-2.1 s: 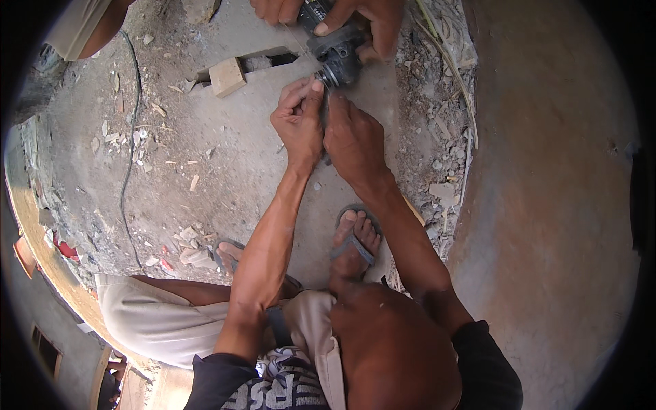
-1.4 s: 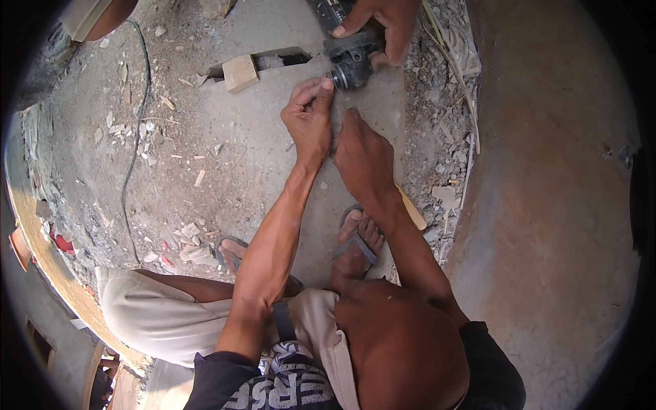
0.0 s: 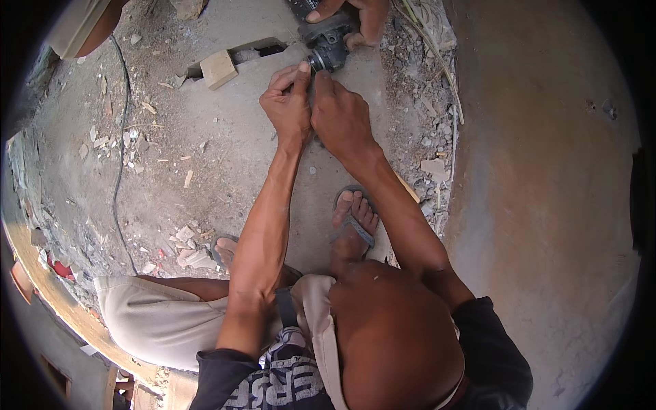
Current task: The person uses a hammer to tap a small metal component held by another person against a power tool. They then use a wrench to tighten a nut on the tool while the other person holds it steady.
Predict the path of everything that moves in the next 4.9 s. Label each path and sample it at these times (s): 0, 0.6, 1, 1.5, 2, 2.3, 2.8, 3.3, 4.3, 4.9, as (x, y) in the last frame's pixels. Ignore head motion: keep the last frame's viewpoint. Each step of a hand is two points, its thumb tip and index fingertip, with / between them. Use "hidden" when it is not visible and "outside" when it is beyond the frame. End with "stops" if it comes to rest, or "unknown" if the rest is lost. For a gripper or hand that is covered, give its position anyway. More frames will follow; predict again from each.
hacksaw blade: (312, 70) (312, 74) (322, 91) (317, 78) (324, 93) (319, 85) (324, 88) (327, 95) (315, 69) (318, 68)
right hand: (324, 106)/(327, 83) (319, 109)/(326, 88) (330, 122)/(336, 98) (327, 116)/(331, 93) (336, 125)/(339, 106) (326, 119)/(332, 99) (325, 114)/(330, 99) (330, 118)/(335, 96) (325, 110)/(329, 89) (326, 102)/(328, 91)

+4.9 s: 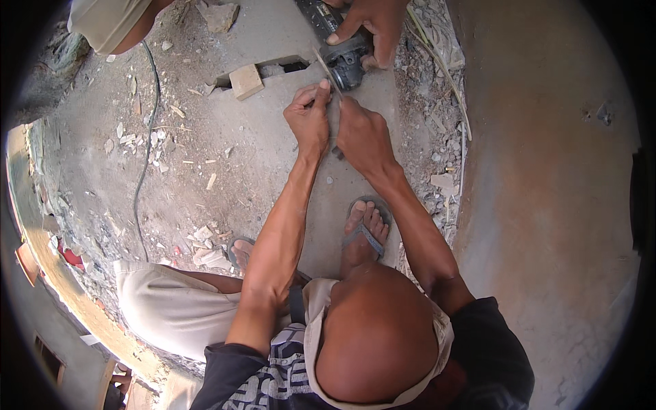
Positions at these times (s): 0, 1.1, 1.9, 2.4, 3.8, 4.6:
hacksaw blade: (335, 85) (382, 103) (383, 116) (386, 131) (401, 147) (413, 143)
left hand: (324, 82)/(328, 89) (325, 87)/(320, 79) (311, 82)/(316, 82) (310, 83)/(311, 78) (314, 85)/(312, 80) (297, 81)/(301, 77)
right hand: (342, 116)/(344, 107) (388, 144)/(371, 149) (373, 155)/(363, 155) (374, 166)/(372, 160) (396, 157)/(393, 146) (392, 160)/(394, 147)

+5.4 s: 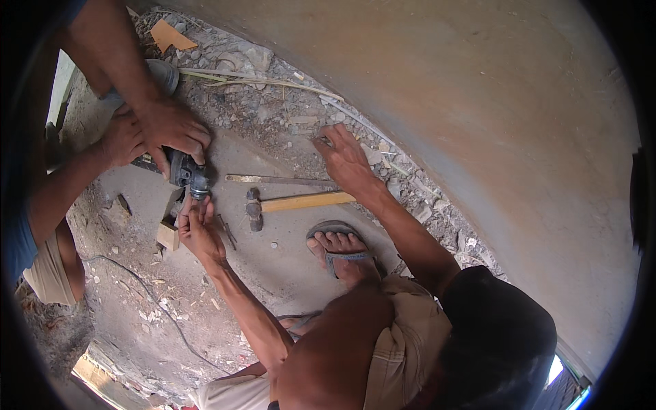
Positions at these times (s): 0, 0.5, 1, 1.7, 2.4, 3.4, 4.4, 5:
hammer with wooden handle: (294, 203) (294, 203) (294, 203) (294, 203) (302, 197) (237, 155) (212, 161) (221, 153)
small metal nail: hidden (251, 191) (227, 197) (196, 197) (195, 187) (198, 178) stops
left hand: (192, 205)/(192, 195) (250, 201)/(237, 184) (220, 202)/(218, 197) (189, 198)/(191, 194) (194, 191)/(194, 190) (194, 185)/(194, 178) stops
right hand: (331, 156)/(319, 143) (262, 183)/(260, 178) (249, 195)/(246, 190) (294, 207)/(285, 193) (294, 213)/(287, 193) (230, 202)/(233, 181) (213, 194)/(193, 178) (214, 198)/(192, 186)

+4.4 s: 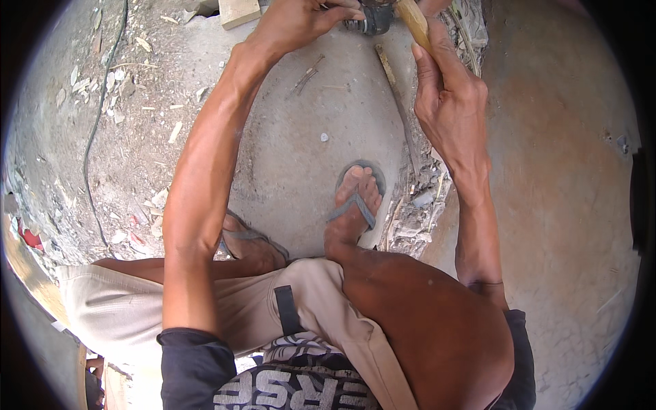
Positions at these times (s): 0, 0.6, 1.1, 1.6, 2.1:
hammer with wooden handle: (418, 28) (455, 45) (417, 36) (428, 46) (423, 33)
right hand: (424, 50)/(433, 20) (437, 59)/(453, 30) (421, 61)/(431, 32) (430, 71)/(441, 45) (430, 54)/(443, 21)

